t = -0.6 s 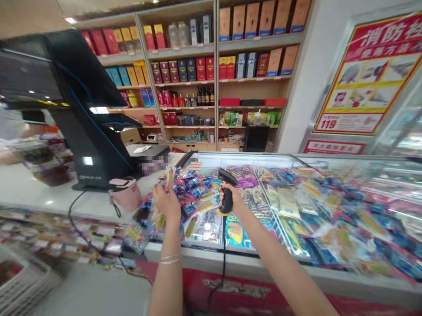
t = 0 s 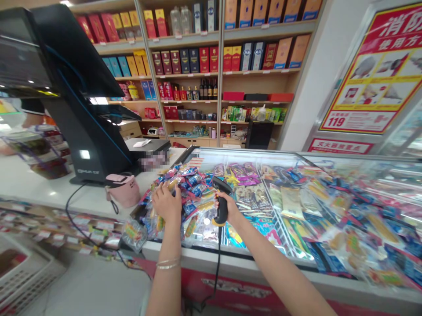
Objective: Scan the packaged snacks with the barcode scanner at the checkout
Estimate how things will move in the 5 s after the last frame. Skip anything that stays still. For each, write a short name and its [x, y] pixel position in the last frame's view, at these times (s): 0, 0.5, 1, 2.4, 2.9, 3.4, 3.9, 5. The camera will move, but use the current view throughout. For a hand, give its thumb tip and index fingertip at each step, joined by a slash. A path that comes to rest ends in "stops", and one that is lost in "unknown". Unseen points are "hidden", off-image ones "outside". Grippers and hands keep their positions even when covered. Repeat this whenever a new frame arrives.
black and yellow barcode scanner: [222, 200] [222, 201] [222, 200] [393, 205] [408, 225] [399, 229] [399, 229] [412, 211]
yellow snack in clear wrapper: [171, 186] [163, 189] hidden hidden hidden hidden hidden hidden
yellow snack in clear wrapper: hidden hidden hidden hidden [320, 187] [315, 185] [317, 186] [260, 170]
left hand: [175, 186]/[166, 182] [174, 186]/[163, 180] [172, 187]/[162, 182] [301, 177]/[302, 167] [316, 193]/[327, 182] [318, 200]/[320, 189] [318, 199]/[312, 190] unknown
right hand: [216, 193]/[217, 194] [216, 193]/[217, 194] [217, 193]/[217, 194] [374, 191]/[380, 192] [391, 211]/[403, 215] [383, 214]/[391, 216] [383, 213]/[391, 216] [395, 198]/[401, 197]

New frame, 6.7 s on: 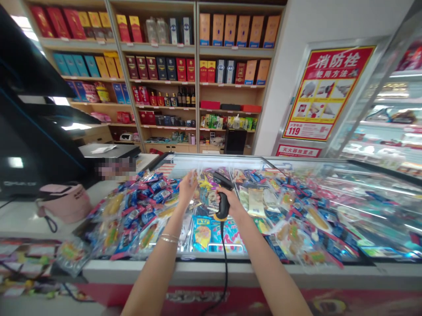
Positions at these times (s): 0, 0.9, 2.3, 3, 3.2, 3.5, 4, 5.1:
black and yellow barcode scanner: [224, 195] [197, 204] [198, 204] [200, 205] [207, 198] [254, 184] [291, 194] [291, 192]
yellow snack in clear wrapper: [194, 179] [139, 178] [141, 180] [141, 181] hidden hidden hidden hidden
left hand: [196, 181]/[195, 172] [147, 176]/[140, 176] [146, 180]/[140, 179] [146, 179]/[141, 179] unknown
right hand: [216, 189]/[219, 190] [190, 196]/[192, 198] [190, 195]/[192, 197] [192, 194]/[194, 196] [201, 187]/[203, 190] [247, 176]/[248, 177] [284, 185]/[287, 186] [283, 185]/[285, 185]

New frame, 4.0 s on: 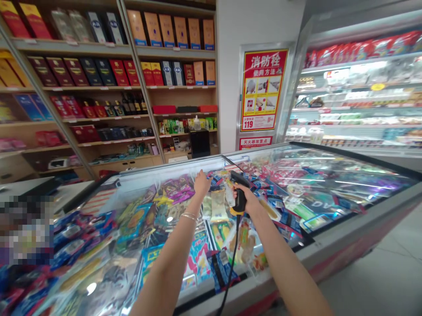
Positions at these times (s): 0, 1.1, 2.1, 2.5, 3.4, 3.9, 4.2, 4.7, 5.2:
black and yellow barcode scanner: [240, 192] [239, 191] [165, 220] [163, 226] [159, 226] [163, 223] [162, 223] [161, 221] [116, 241]
blue snack packet with pink edges: [208, 177] [204, 175] [120, 200] [139, 201] [129, 193] [126, 197] [126, 196] [78, 195] [49, 216]
left hand: [211, 177]/[202, 169] [206, 180]/[202, 170] [118, 208]/[112, 192] [139, 211]/[133, 202] [126, 205]/[117, 197] [122, 208]/[117, 197] [122, 208]/[117, 197] [77, 206]/[62, 198] unknown
right hand: [232, 184]/[235, 185] [231, 184]/[233, 184] [153, 212]/[158, 213] [152, 217]/[156, 219] [150, 216]/[155, 218] [154, 213]/[158, 215] [154, 213]/[158, 215] [151, 213]/[155, 214] [103, 233]/[108, 234]

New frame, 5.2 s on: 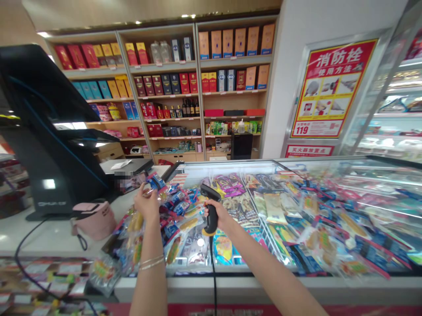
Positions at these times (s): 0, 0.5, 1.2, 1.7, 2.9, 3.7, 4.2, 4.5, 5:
black and yellow barcode scanner: [212, 209] [209, 215] [210, 215] [212, 213] [346, 210] [348, 210] [311, 188] [262, 196] [256, 203]
blue snack packet with pink edges: [173, 181] [157, 190] [157, 191] hidden hidden hidden hidden hidden hidden
yellow snack in clear wrapper: hidden hidden hidden hidden [297, 190] [297, 192] [244, 180] [224, 182] [226, 184]
right hand: [204, 200]/[206, 203] [202, 207]/[203, 208] [202, 207]/[204, 208] [206, 203]/[208, 204] [335, 200]/[339, 201] [338, 197]/[344, 200] [301, 179]/[304, 180] [255, 188]/[255, 188] [249, 194]/[250, 196]

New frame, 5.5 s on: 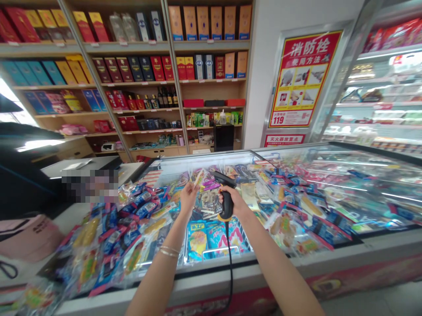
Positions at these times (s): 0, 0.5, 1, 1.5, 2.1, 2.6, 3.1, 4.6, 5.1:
black and yellow barcode scanner: [226, 195] [215, 190] [179, 207] [182, 213] [189, 206] [256, 196] [315, 186] [310, 193] [251, 186]
yellow snack in clear wrapper: [197, 179] [153, 173] [122, 188] [120, 189] [127, 185] hidden hidden hidden hidden
yellow snack in clear wrapper: hidden hidden hidden hidden hidden hidden [260, 171] [247, 173] [201, 173]
left hand: [199, 185]/[194, 190] [151, 177]/[153, 179] [119, 190]/[114, 187] [128, 188]/[128, 184] [133, 183]/[131, 182] [202, 167]/[200, 164] [261, 173]/[255, 167] [249, 177]/[244, 172] [202, 176]/[199, 171]
right hand: [220, 187]/[222, 188] [209, 183]/[211, 183] [171, 201]/[173, 201] [174, 207]/[175, 209] [181, 200]/[182, 200] unknown

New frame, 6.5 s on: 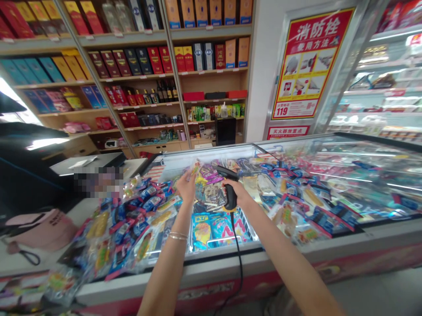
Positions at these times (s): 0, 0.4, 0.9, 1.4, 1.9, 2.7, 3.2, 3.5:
black and yellow barcode scanner: [229, 188] [208, 188] [191, 200] [191, 203] [202, 201] [312, 181] [318, 191] [318, 192]
yellow snack in clear wrapper: [192, 172] [127, 169] [123, 185] [121, 186] hidden hidden hidden hidden
left hand: [195, 173]/[191, 170] [132, 173]/[123, 169] [127, 185]/[120, 185] [125, 186]/[120, 184] unknown
right hand: [222, 182]/[224, 183] [201, 182]/[202, 184] [183, 193]/[185, 196] [184, 194]/[183, 197] [196, 195]/[198, 193] [309, 174]/[306, 174] [315, 183]/[312, 183] [315, 182]/[313, 184]

